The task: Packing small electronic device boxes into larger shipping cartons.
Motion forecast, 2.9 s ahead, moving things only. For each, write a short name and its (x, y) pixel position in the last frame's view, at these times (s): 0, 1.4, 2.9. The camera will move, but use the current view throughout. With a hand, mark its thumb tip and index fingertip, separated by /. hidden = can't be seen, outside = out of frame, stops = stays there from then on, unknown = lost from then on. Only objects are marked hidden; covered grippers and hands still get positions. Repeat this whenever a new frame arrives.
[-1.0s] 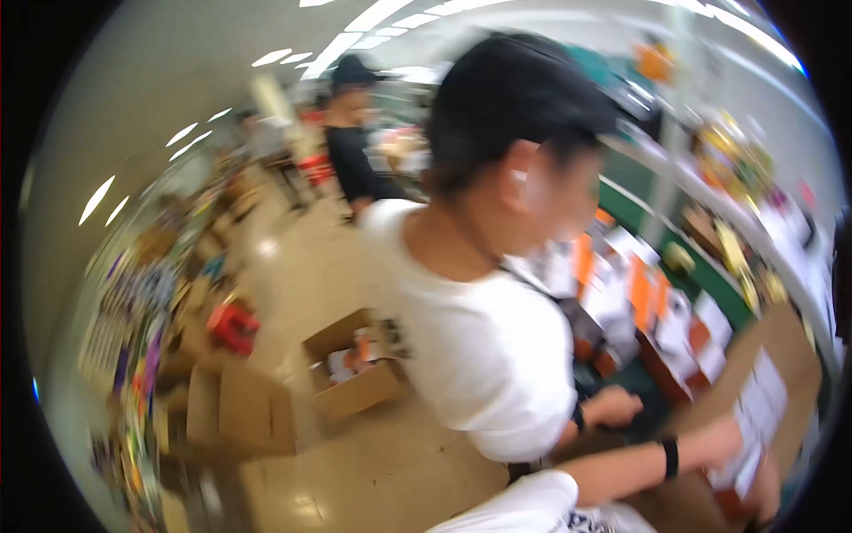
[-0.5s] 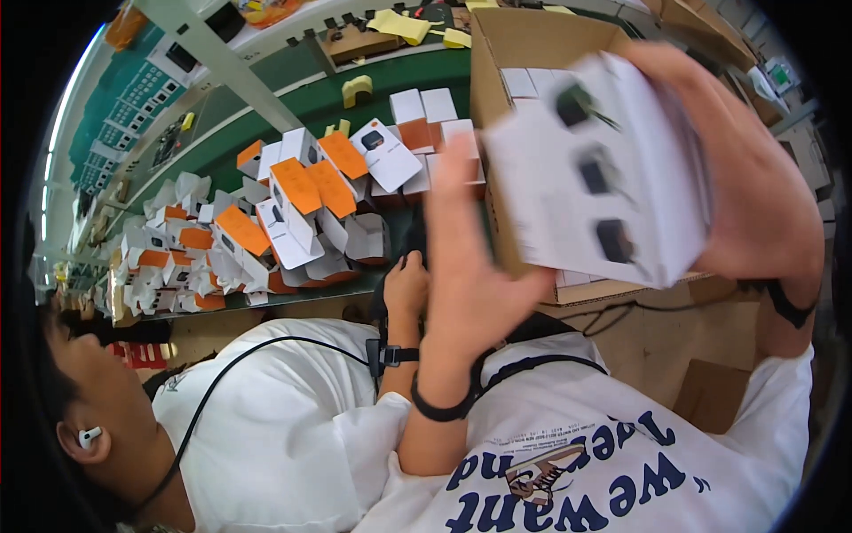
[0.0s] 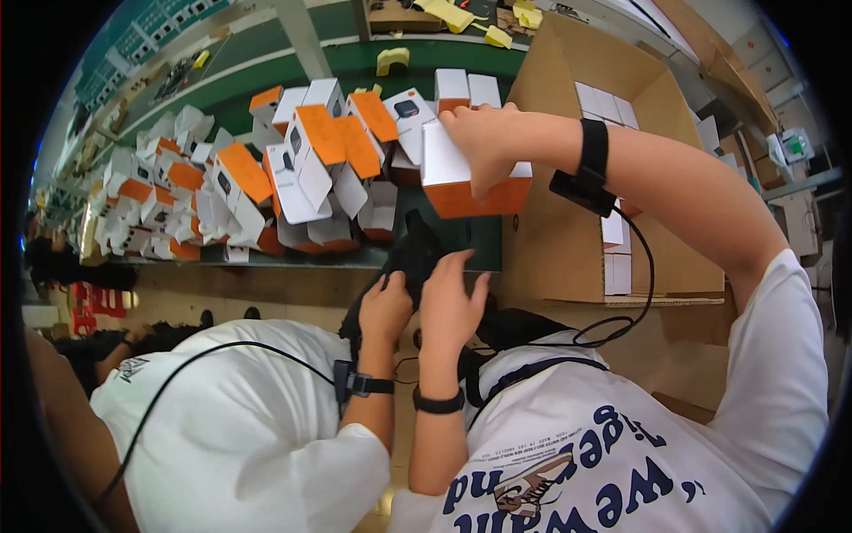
bunch of small white and orange device boxes: (475, 171) (463, 207) (463, 207)
blue pen-like tool: hidden (437, 271) (447, 255)
left hand: (490, 271)/(477, 249) (436, 297)/(433, 296) (473, 265)/(474, 279)
right hand: (497, 196)/(469, 127) (437, 209)/(444, 195) (599, 180)/(601, 167)

